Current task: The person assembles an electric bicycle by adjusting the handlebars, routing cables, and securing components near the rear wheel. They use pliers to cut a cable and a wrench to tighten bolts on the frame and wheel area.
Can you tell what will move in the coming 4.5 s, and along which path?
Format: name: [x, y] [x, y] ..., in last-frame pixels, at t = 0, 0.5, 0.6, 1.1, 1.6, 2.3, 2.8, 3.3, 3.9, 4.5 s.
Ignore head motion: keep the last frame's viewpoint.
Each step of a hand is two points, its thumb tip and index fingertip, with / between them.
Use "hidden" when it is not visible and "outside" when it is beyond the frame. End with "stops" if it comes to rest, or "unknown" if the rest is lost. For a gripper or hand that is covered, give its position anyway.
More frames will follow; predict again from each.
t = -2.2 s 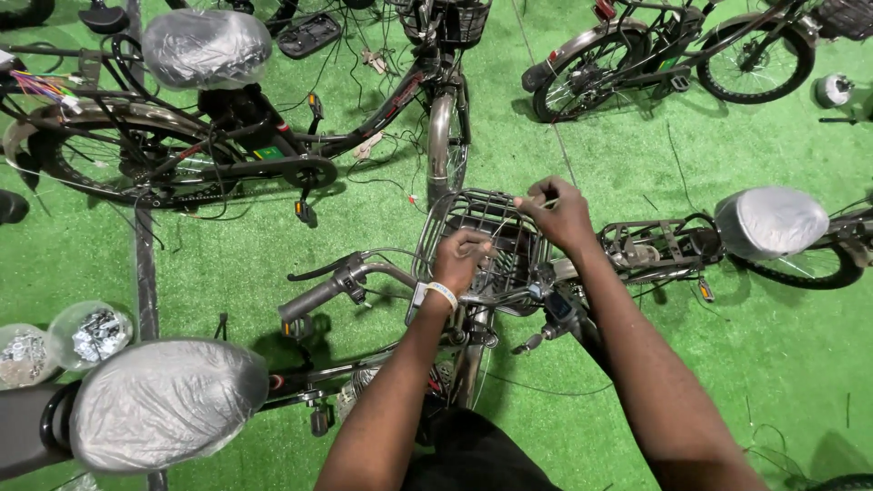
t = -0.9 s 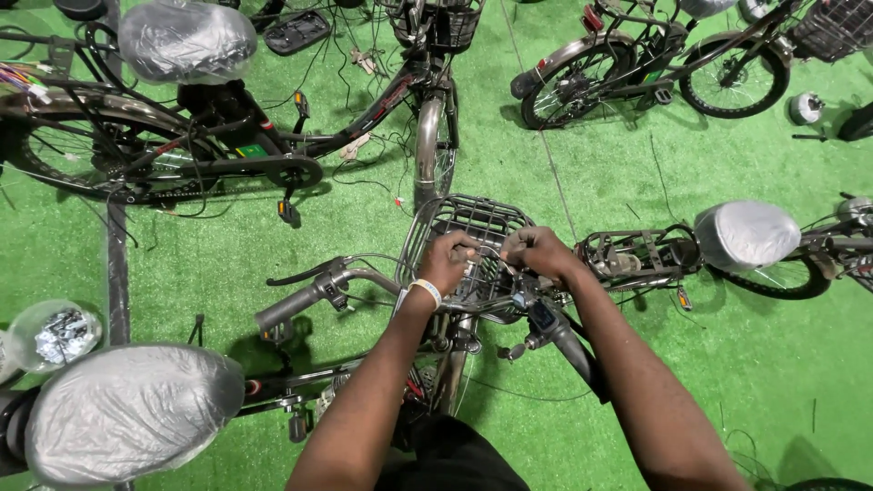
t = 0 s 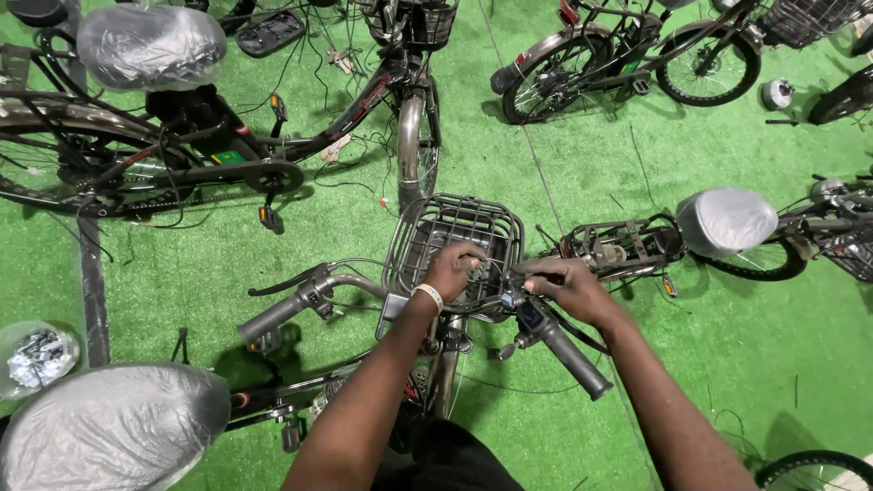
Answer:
thin black brake cable: [488, 262] [493, 269] [494, 271] [497, 272] [488, 273] [483, 274] [462, 284] [466, 281] [482, 278] [487, 272]
left hand: [475, 260]/[487, 258] [487, 265]/[497, 264] [490, 266]/[501, 264] [494, 268]/[502, 264] [479, 272]/[486, 266] [473, 276]/[480, 268] [450, 302]/[445, 299] [452, 296]/[435, 298] [476, 277]/[482, 270] [479, 273]/[491, 272]
right hand: [525, 282]/[517, 264] [523, 286]/[515, 269] [523, 285]/[515, 268] [522, 285]/[514, 269] [525, 285]/[516, 270] [521, 291]/[516, 272] [521, 298]/[519, 278] [524, 301]/[520, 280] [519, 295]/[514, 273] [516, 290]/[511, 270]

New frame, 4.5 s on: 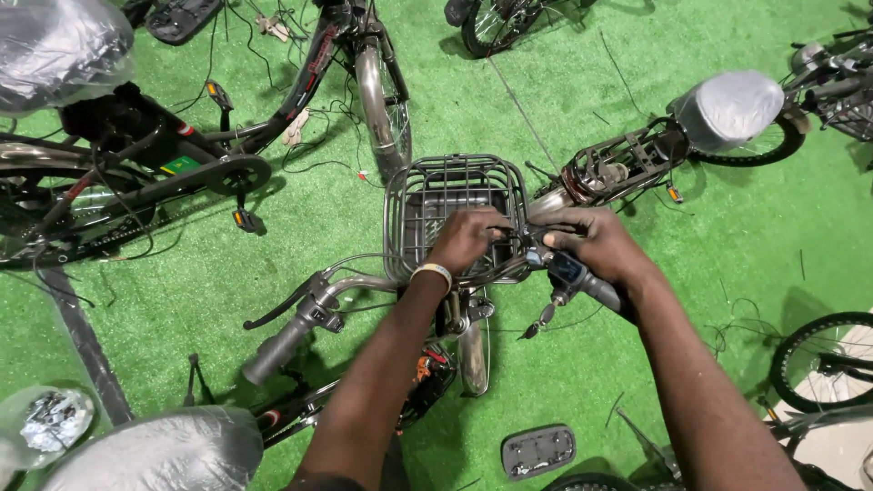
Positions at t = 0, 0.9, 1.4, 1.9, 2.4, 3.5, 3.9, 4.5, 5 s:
black wire basket of tools: [420, 383] [420, 383] [420, 383] [420, 383] [420, 383] [420, 383] [395, 392] [382, 431] [385, 435]
thin black brake cable: [503, 230] [505, 233] [505, 229] [493, 236] [480, 275] hidden hidden hidden hidden
bicycle handlebar with grips: [442, 286] [435, 283] [438, 284] [435, 293] [437, 319] hidden hidden hidden hidden
left hand: [495, 233]/[507, 229] [503, 234]/[514, 227] [504, 236]/[513, 215] [476, 240]/[487, 225] [360, 375]/[372, 349] outside/[376, 484] outside/[360, 481] [363, 453]/[360, 452] [368, 465]/[359, 468]
right hand: [545, 244]/[534, 222] [541, 244]/[530, 224] [541, 243]/[529, 221] [538, 246]/[530, 219] [571, 291]/[596, 273] [380, 437]/[389, 429] [375, 461]/[390, 429] [403, 418]/[417, 400] [407, 430]/[427, 397]

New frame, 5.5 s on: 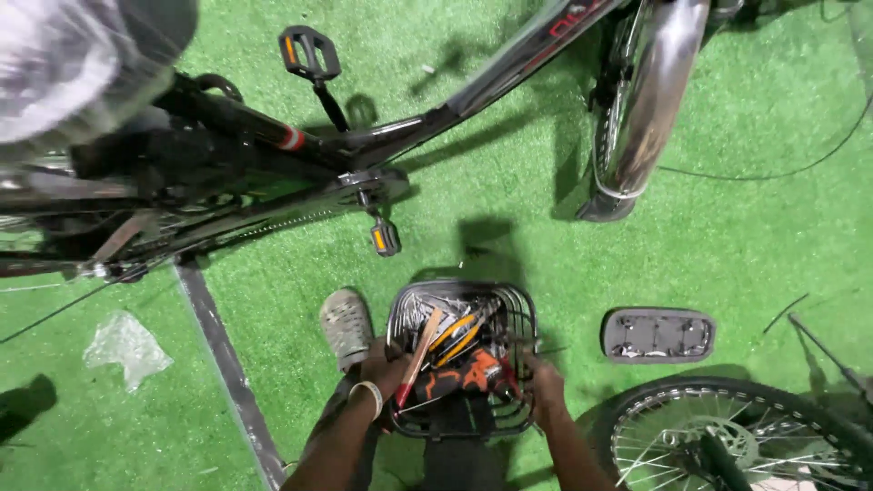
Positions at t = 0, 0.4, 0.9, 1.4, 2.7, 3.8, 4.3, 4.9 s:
black wire basket of tools: [460, 359] [397, 392] [116, 451] [58, 429] [186, 351] [156, 375] stops
small silver wrench: hidden hidden hidden hidden hidden hidden [163, 322] [69, 294]
black gear cable with bare wire end: hidden [22, 335] [22, 335] [22, 335] [22, 335] [22, 335] [52, 310] [28, 314]
left hand: [408, 358]/[398, 358] [351, 396]/[342, 394] [101, 453]/[101, 450] [24, 447]/[38, 429] [167, 308]/[169, 299] [22, 338]/[16, 337] [53, 312]/[45, 308] [33, 315]/[26, 310]
right hand: [526, 352]/[527, 364] [471, 365]/[478, 376] [238, 398]/[257, 404] [198, 369]/[211, 382] [235, 311]/[231, 297] [278, 279]/[283, 279] [131, 311]/[160, 304] [38, 299]/[59, 292]

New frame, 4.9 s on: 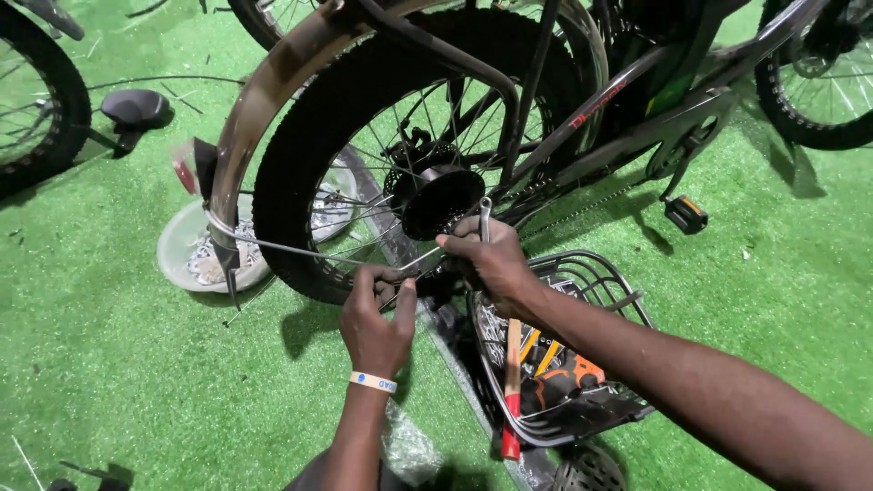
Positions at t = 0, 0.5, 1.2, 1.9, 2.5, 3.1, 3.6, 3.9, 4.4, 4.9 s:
small silver wrench: [484, 222] [477, 242] [494, 252] [481, 326] [458, 307] [453, 307] [456, 315] [451, 317] [445, 330] [449, 324]
black gear cable with bare wire end: [406, 277] [404, 275] [424, 264] [415, 278] [403, 301] [404, 282] [409, 277] stops
left hand: [406, 283]/[395, 279] [399, 272]/[397, 268] [411, 295]/[409, 291] [407, 286]/[408, 280] [400, 317]/[396, 312] [402, 294]/[401, 284] [407, 286]/[406, 279] [409, 290]/[409, 280] stops
right hand: [440, 238]/[454, 235] [444, 237]/[467, 260] [466, 262]/[464, 268] [464, 309]/[458, 309] [429, 300]/[437, 298] [429, 301]/[434, 298] [428, 303]/[437, 304] [423, 304]/[421, 307] [415, 303]/[407, 308] [428, 303]/[425, 306]

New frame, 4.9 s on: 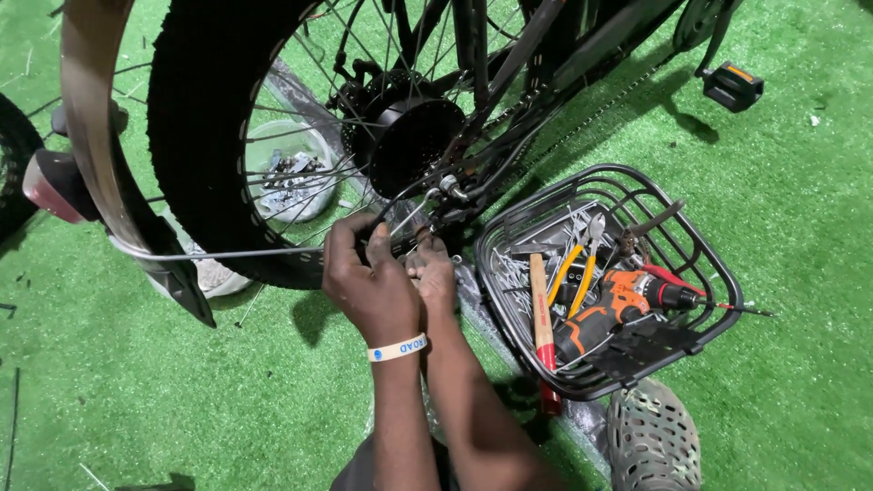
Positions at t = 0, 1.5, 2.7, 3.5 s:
small silver wrench: [454, 261] [474, 217] [510, 176] [510, 174]
left hand: [377, 233]/[377, 221] [380, 220]/[375, 210] [405, 232]/[400, 223] [422, 223]/[398, 230]
right hand: [427, 243]/[424, 246] [443, 226]/[459, 219] [488, 178]/[491, 176] [486, 186]/[522, 174]

